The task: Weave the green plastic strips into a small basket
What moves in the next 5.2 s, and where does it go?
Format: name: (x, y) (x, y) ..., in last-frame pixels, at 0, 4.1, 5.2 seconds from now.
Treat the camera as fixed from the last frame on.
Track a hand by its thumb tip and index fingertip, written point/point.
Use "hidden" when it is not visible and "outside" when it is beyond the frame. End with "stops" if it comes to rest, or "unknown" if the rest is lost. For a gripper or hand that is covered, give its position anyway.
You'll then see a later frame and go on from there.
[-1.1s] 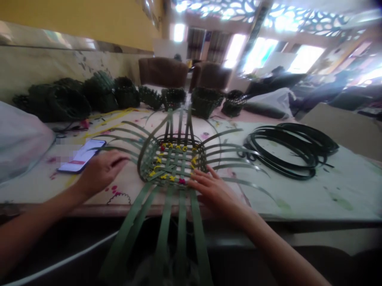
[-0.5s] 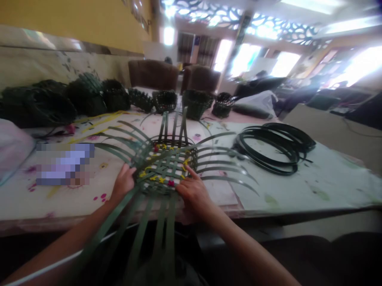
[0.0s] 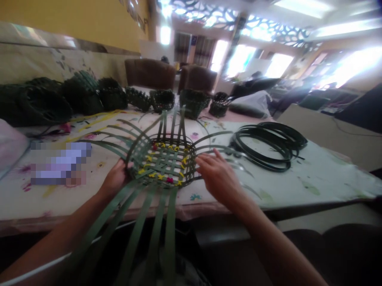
partly woven green plastic basket: (161, 164) (153, 157) (152, 146)
right hand: (198, 169)/(191, 165) (164, 198)/(166, 182) (201, 146)/(198, 145)

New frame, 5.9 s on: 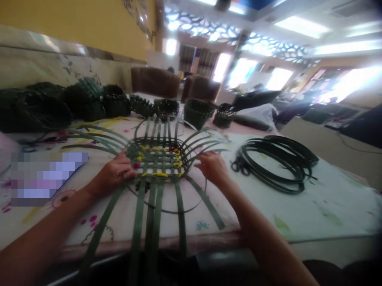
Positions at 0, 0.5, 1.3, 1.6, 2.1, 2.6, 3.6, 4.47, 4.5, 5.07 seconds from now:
right hand: (196, 165)/(196, 165) (188, 173)/(190, 176) (184, 175)/(189, 178) (185, 175)/(190, 179) (185, 174)/(187, 176) (184, 174)/(187, 177) (189, 176)/(185, 175) (196, 172)/(184, 165) (196, 171)/(187, 165) (191, 171)/(188, 172)

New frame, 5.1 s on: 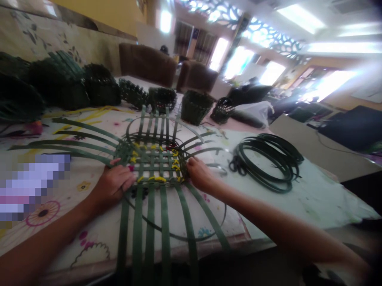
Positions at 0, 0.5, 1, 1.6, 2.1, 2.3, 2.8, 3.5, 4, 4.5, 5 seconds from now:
left hand: (133, 178)/(131, 184) (129, 179)/(131, 182) (95, 177)/(94, 180) (144, 151)/(147, 148) (144, 151)/(149, 144) (144, 151)/(149, 144) (145, 151)/(148, 144) (145, 151)/(148, 144) (146, 151)/(148, 143) (146, 151)/(148, 145) (147, 151)/(147, 138)
right hand: (191, 172)/(188, 173) (188, 166)/(178, 168) (172, 166)/(169, 167) unknown

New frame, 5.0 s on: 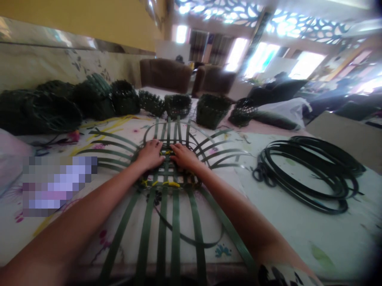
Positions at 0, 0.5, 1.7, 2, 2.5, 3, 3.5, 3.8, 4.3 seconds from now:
left hand: (162, 156)/(162, 144) (163, 157)/(164, 146) (162, 157)/(164, 146) (162, 158)/(165, 151) (162, 156)/(163, 150) stops
right hand: (172, 157)/(170, 146) (173, 155)/(172, 148) (170, 163)/(174, 150) (170, 163)/(174, 153) (170, 163)/(174, 152) (170, 163)/(174, 149) stops

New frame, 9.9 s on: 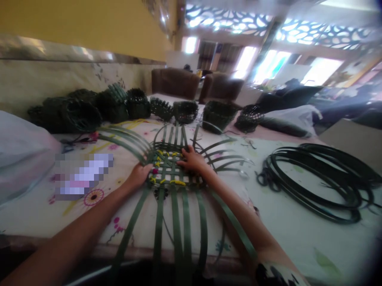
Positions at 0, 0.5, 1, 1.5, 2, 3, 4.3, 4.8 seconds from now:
partly woven green plastic basket: (171, 166) (169, 166) (173, 166) (177, 167) (178, 166) (176, 165) (179, 168) (180, 163)
left hand: (154, 164)/(156, 163) (141, 154)/(137, 161) (162, 155)/(161, 149) (170, 157)/(173, 152) (173, 175)/(177, 163) (173, 176)/(177, 164) (152, 181)/(155, 180) (138, 186)/(137, 181)
right hand: (177, 162)/(182, 150) (177, 162)/(181, 150) (178, 162)/(181, 153) (209, 150)/(206, 153) (213, 161)/(213, 162) (207, 166)/(205, 168) (207, 168)/(207, 167) (205, 170)/(206, 170)

